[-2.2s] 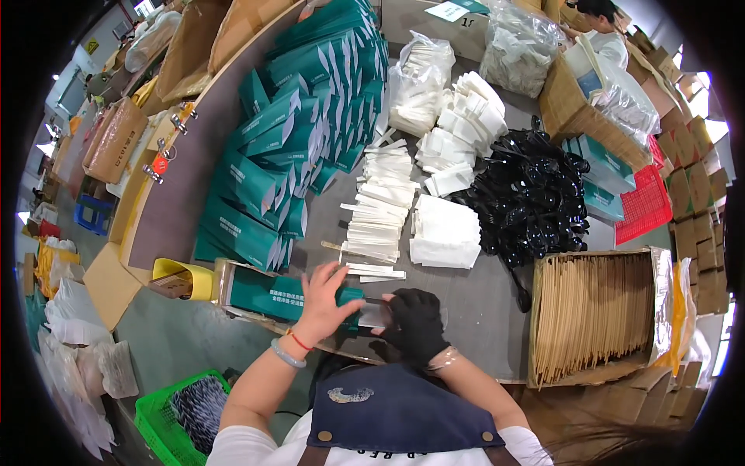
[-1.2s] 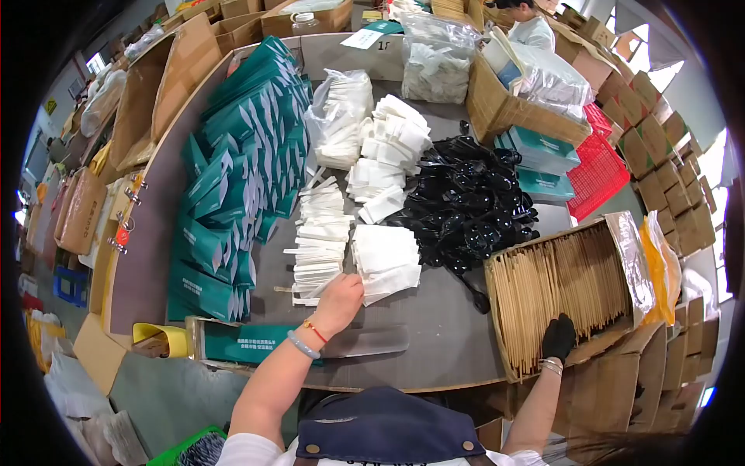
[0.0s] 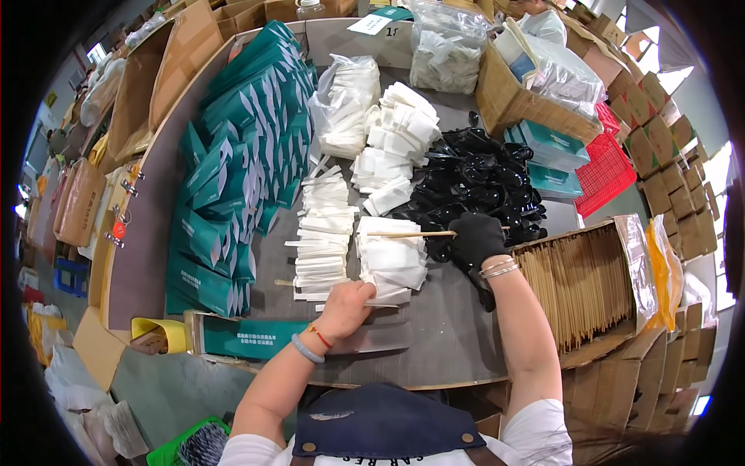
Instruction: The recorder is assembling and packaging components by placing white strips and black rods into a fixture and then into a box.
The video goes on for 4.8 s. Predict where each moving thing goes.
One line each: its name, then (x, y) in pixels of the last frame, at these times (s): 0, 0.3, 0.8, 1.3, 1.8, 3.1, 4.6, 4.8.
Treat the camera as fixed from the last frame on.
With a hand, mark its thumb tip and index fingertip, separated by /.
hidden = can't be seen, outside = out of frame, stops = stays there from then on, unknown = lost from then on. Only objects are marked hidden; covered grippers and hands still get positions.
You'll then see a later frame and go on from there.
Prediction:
curved metal guide scoop: (372, 339) (372, 339) (372, 339) (372, 339) (372, 339) (350, 340) (381, 340) (381, 340)
teal paper sleeve: (256, 339) (256, 339) (261, 341) (264, 338) (292, 339) hidden hidden hidden
pair of wooden chopsticks: (413, 234) (438, 235) (405, 310) (370, 343) hidden hidden hidden hidden
folded white napkin: (388, 296) (374, 332) (345, 342) (345, 342) hidden hidden hidden hidden
black plastic spoon: hidden (461, 249) (373, 332) (373, 332) hidden hidden hidden hidden
thin white toothpick packet: (382, 305) (367, 336) hidden hidden hidden hidden hidden hidden
left hand: (371, 307)/(371, 297) (360, 341)/(362, 328) (344, 366)/(348, 341) (325, 361)/(322, 325) (353, 357)/(365, 326) (330, 341)/(304, 305) (377, 279)/(380, 260) (376, 281)/(375, 260)
right hand: (457, 237)/(455, 233) (467, 248)/(466, 238) (404, 323)/(402, 315) (410, 344)/(397, 331) (367, 355)/(374, 339) (348, 359)/(349, 325) (438, 261)/(451, 250) (434, 266)/(449, 256)

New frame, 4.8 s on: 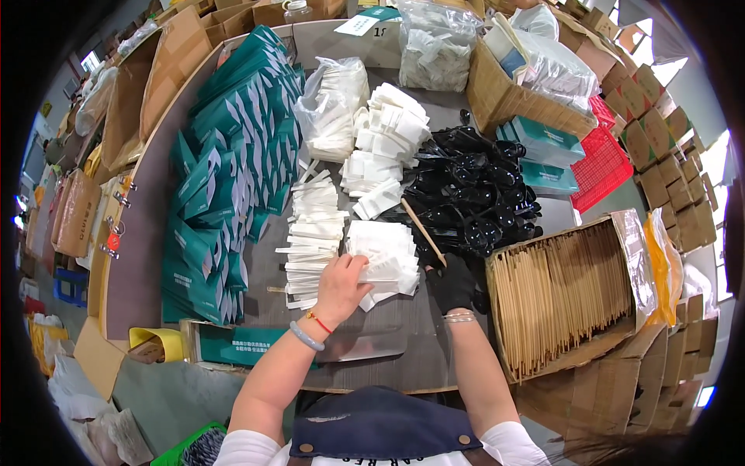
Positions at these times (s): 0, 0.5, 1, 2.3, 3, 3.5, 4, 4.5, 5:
curved metal guide scoop: (363, 343) (363, 343) (363, 343) (363, 343) (349, 344) (359, 344) (338, 348) (365, 343) (365, 343)
teal paper sleeve: (253, 345) (253, 345) (253, 345) (271, 351) (222, 331) hidden hidden hidden hidden
pair of wooden chopsticks: (424, 232) (427, 237) (434, 228) (352, 352) hidden hidden hidden hidden hidden
folded white napkin: (383, 271) (367, 346) (364, 345) hidden hidden hidden hidden hidden hidden
black plastic spoon: hidden hidden (432, 257) (354, 339) hidden hidden hidden hidden hidden
thin white toothpick packet: hidden hidden hidden hidden hidden hidden hidden (346, 295) (378, 269)
left hand: (367, 286)/(365, 265) (355, 352)/(359, 337) (345, 353)/(350, 349) (342, 367)/(340, 335) (296, 342)/(307, 332) (323, 349)/(288, 314) (315, 327)/(303, 303) (334, 304)/(328, 302) (366, 281)/(359, 265)
right hand: (426, 269)/(441, 257) (425, 275)/(441, 261) (423, 268)/(439, 259) (371, 359)/(369, 352) (387, 351)/(393, 319) (394, 360)/(398, 328) (361, 351)/(365, 319) (554, 313)/(560, 311) (535, 297)/(532, 295)

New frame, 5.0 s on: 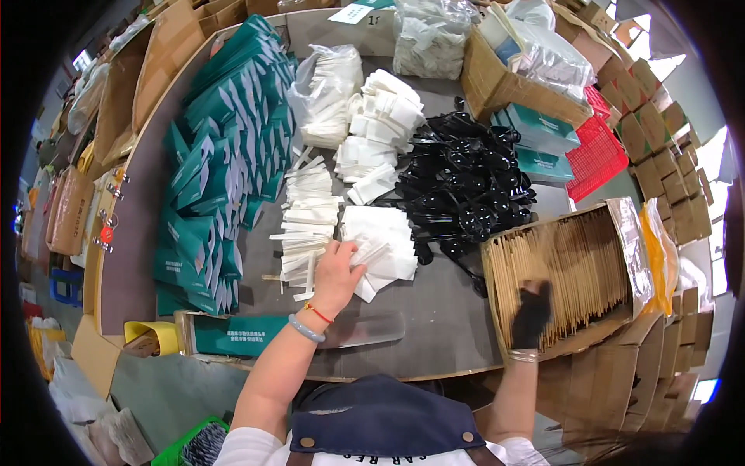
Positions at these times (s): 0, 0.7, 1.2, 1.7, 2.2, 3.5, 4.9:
teal paper sleeve: (251, 336) (251, 336) (249, 337) (270, 336) (264, 341) hidden hidden
pair of wooden chopsticks: (530, 259) (410, 249) (366, 327) (365, 335) hidden hidden hidden
folded white napkin: (371, 254) (356, 333) (348, 335) hidden hidden hidden hidden
black plastic spoon: hidden (423, 240) (350, 323) (344, 325) hidden hidden hidden
left hand: (361, 268)/(353, 252) (340, 361)/(345, 341) (316, 359)/(310, 326) (331, 353)/(330, 317) (318, 348)/(330, 336) (315, 284)/(306, 281) (349, 341)/(354, 327)
right hand: (530, 283)/(527, 282) (434, 268)/(432, 255) (397, 336)/(386, 318) (389, 334)/(387, 331) (364, 350)/(363, 318) (412, 313)/(420, 291) (452, 209)/(464, 207)

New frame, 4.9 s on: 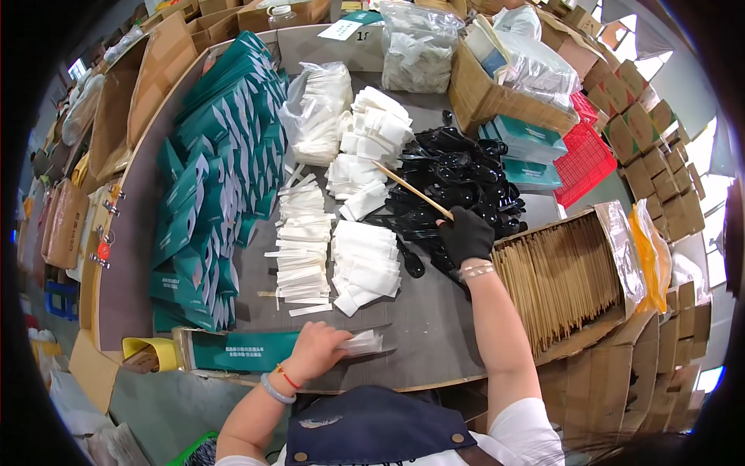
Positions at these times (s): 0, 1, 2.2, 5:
teal paper sleeve: (248, 352) (248, 352) (275, 349) hidden
pair of wooden chopsticks: (414, 191) (373, 295) hidden hidden
right hand: (441, 221)/(452, 218) (385, 316)/(390, 313) (354, 356)/(354, 338) (529, 297)/(549, 288)

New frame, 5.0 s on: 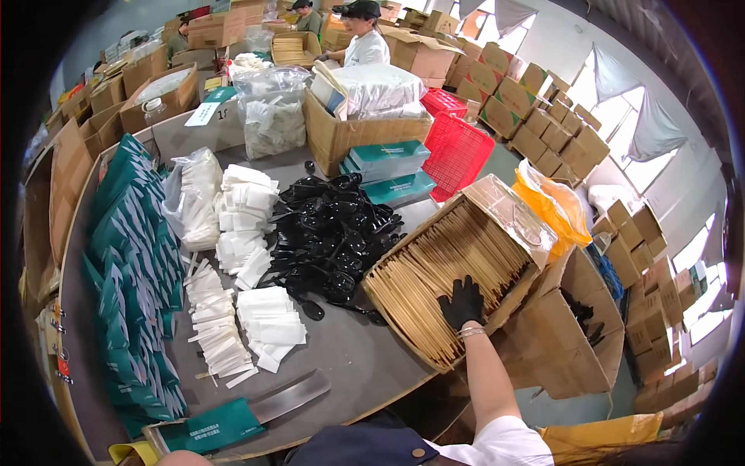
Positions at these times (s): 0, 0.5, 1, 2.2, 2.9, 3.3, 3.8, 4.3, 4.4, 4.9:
pair of wooden chopsticks: hidden hidden hidden (268, 373) (303, 286) (309, 291) (367, 301) (300, 366) (289, 378) (299, 398)
folded white napkin: hidden hidden hidden hidden (290, 332) (293, 334) (294, 357) (284, 400) (287, 401) (277, 406)
black plastic spoon: hidden hidden hidden hidden hidden hidden (348, 322) (305, 386) (296, 392) (291, 388)
right hand: (440, 296)/(457, 280) (449, 300)/(463, 288) (453, 300)/(458, 297) (306, 381)/(301, 374) (319, 319)/(328, 305) (327, 324)/(336, 312) (367, 350)/(373, 333) (333, 388)/(325, 368) (324, 396)/(314, 375) (328, 386)/(320, 381)

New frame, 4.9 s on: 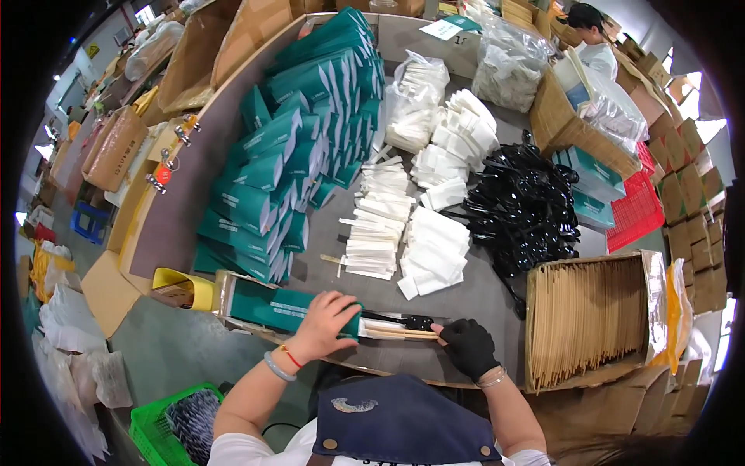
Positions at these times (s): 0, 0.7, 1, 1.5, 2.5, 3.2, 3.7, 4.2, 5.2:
curved metal guide scoop: (402, 327) (410, 330) (428, 310) (411, 327) (416, 331) stops
teal paper sleeve: (296, 311) (325, 317) (259, 259) hidden hidden hidden hidden hidden hidden
teal paper sleeve: hidden hidden (323, 319) (296, 311) (301, 311) (301, 311) (301, 311) (301, 311) (327, 318)
pair of wooden chopsticks: hidden hidden hidden hidden hidden (537, 261) (485, 224) (467, 272) (408, 337)
folded white napkin: hidden hidden hidden hidden hidden (434, 267) (406, 333) (398, 331) hidden
black plastic spoon: hidden hidden hidden hidden hidden hidden hidden (481, 272) (397, 323)
left hand: (354, 344)/(360, 309) (382, 341)/(400, 326) (333, 288)/(344, 277) (365, 330)/(339, 290) (366, 280)/(364, 278) (415, 271)/(419, 260) (390, 334)/(395, 325) (374, 344)/(381, 338) (377, 348)/(388, 315)
right hand: (437, 340)/(434, 332) (411, 346)/(419, 322) (447, 342)/(463, 313) (433, 352)/(443, 322) (576, 341)/(582, 340) (553, 309)/(555, 304) (505, 250)/(513, 247) (484, 296)/(490, 292) (419, 342)/(421, 334)

